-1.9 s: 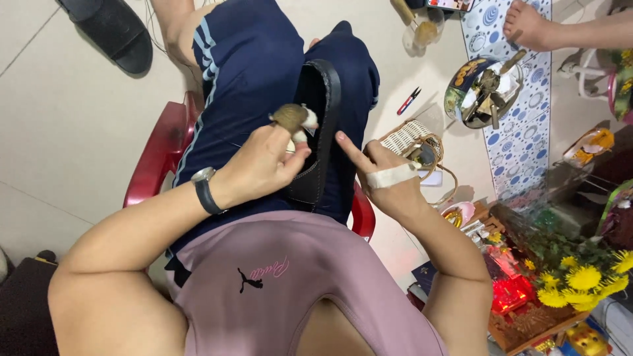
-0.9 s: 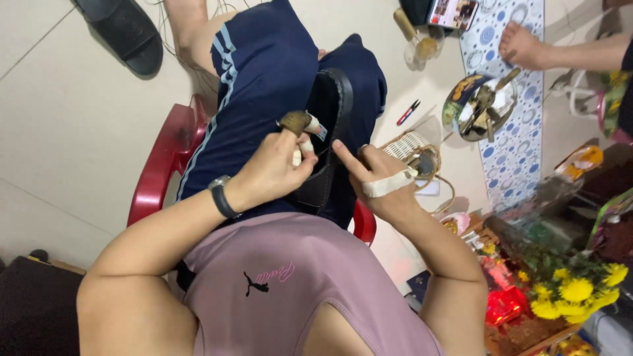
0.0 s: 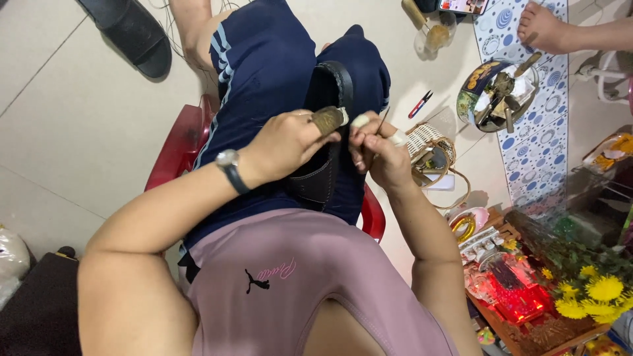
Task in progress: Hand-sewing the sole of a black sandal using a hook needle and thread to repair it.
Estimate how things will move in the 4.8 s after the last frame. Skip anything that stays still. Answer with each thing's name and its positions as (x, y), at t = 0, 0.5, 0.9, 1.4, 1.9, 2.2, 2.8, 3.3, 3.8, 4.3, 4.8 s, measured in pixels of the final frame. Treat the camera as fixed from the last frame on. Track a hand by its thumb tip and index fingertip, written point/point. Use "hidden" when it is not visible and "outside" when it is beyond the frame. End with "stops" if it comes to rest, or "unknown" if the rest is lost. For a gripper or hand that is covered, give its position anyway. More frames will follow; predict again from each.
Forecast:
wooden-handled hook needle: (380, 129) (393, 136) (404, 142) (356, 146) (358, 157) (357, 146) (347, 141) (362, 145) (379, 149) (370, 153) (363, 157)
black sewing thread: (348, 141) (409, 149) (365, 142) (333, 119) (278, 114) (290, 120) (334, 141) (395, 149) (462, 157) (539, 167) hidden
left hand: (336, 139)/(324, 136) (299, 145)/(275, 140) (273, 117)/(284, 90) (338, 102)/(331, 116) (22, 44)/(15, 33) (325, 152)/(306, 142) (339, 157)/(315, 144) (340, 153)/(340, 126) (321, 161)/(315, 148) (256, 97)/(229, 104) (331, 146)/(315, 150)
right hand: (366, 140)/(355, 144) (557, 196)/(561, 171) (409, 150)/(419, 125) (352, 140)/(340, 129) (368, 158)/(356, 144) (370, 152)/(346, 138) (348, 145)/(344, 136) (371, 157)/(349, 136) (340, 171)/(331, 168) outside (358, 152)/(352, 131)

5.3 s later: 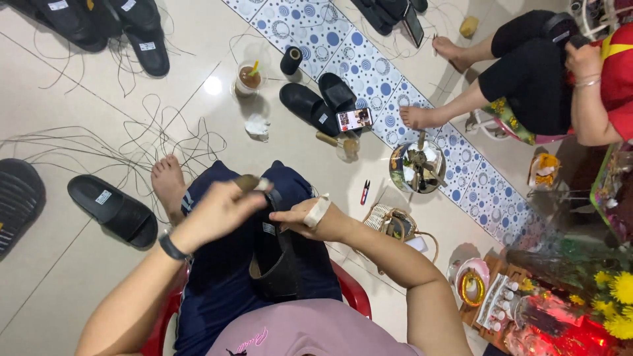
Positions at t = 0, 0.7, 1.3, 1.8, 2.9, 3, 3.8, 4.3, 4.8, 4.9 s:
black slide sandal: (275, 247) (275, 247) (275, 247) (273, 231) (273, 229) (271, 230) (272, 229) (274, 227) (270, 233) (271, 234)
wooden-handled hook needle: (289, 226) (289, 247) (308, 237) (299, 226) (299, 227) (319, 219) (288, 227) (320, 223) (304, 219) (304, 214)
black sewing thread: hidden hidden hidden (277, 227) (282, 223) (283, 223) (269, 227) (296, 225) (287, 229) (288, 224)
left hand: (266, 197)/(264, 203) (226, 239)/(227, 223) (255, 226)/(249, 214) (278, 233)/(264, 218) (271, 238)/(263, 236) (262, 228)/(253, 238) (262, 231)/(254, 215) (280, 235)/(275, 219) (277, 228)/(268, 220) (281, 222)/(272, 220)
right hand: (282, 222)/(270, 217) (289, 251)/(276, 232) (309, 241)/(298, 226) (305, 228)/(283, 222) (306, 230)/(285, 219) (325, 227)/(300, 213) (288, 230)/(281, 222) (333, 232)/(312, 218) (295, 228)/(291, 230) (300, 217)/(297, 221)

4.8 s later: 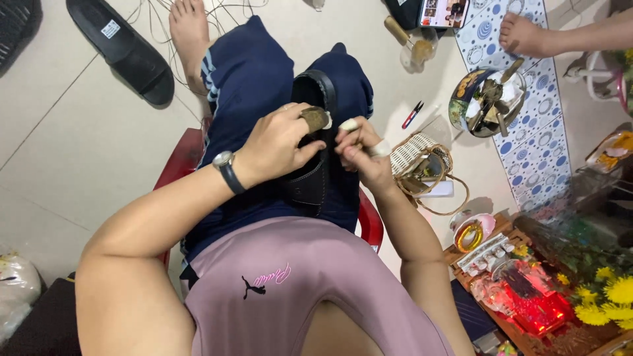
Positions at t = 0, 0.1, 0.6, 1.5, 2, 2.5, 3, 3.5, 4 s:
wooden-handled hook needle: (358, 140) (359, 134) (351, 154) (360, 153) (358, 141) (344, 140) (335, 141) (348, 142) (335, 144)
black sewing thread: (334, 146) (338, 141) (315, 154) hidden hidden (280, 130) (298, 135) (315, 140) (291, 141)
left hand: (323, 142)/(315, 129) (332, 137)/(319, 130) (309, 162)/(302, 154) (297, 138)/(288, 137) (327, 149)/(331, 126) (242, 119)/(244, 78) (326, 151)/(305, 143) (315, 153)/(306, 146) (295, 139)/(289, 135)
right hand: (345, 148)/(338, 149) (355, 137)/(348, 139) (331, 159)/(328, 156) (347, 159)/(352, 129) (343, 149)/(338, 123) (354, 141)/(332, 130) (335, 142)/(332, 133) (346, 147)/(333, 132) (344, 149)/(314, 123)

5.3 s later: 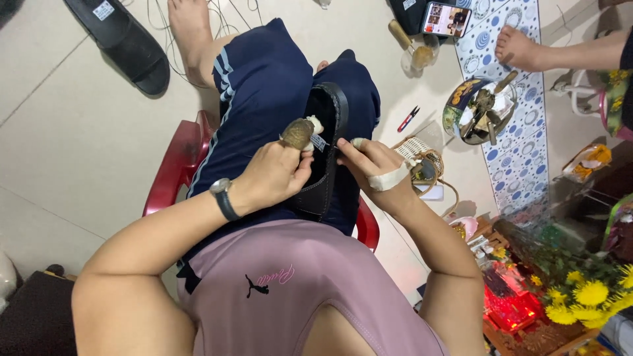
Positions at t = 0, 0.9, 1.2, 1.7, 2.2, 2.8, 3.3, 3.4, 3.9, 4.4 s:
wooden-handled hook needle: (346, 151) (364, 164) (373, 149) (365, 159) (342, 155) (342, 147) (351, 161) (358, 164) (357, 165) hidden
black sewing thread: (322, 147) (340, 155) (342, 155) (330, 154) (331, 151) (331, 143) (331, 155) (331, 156) (334, 162) hidden
left hand: (317, 159)/(303, 161) (336, 143)/(319, 140) (325, 153)/(313, 147) (319, 160)/(317, 149) (334, 159)/(328, 137) (332, 161)/(325, 134) (328, 162)/(323, 143) (331, 161)/(324, 142) (331, 161)/(326, 136) (319, 181)/(327, 130)
right hand: (344, 156)/(337, 141) (343, 168)/(346, 155) (357, 156)/(354, 158) (345, 160)/(338, 154) (346, 155)/(341, 142) (346, 152)/(342, 142) (340, 166)/(340, 145) (338, 180)/(342, 146) (339, 172)/(338, 164) (320, 169)/(313, 163)

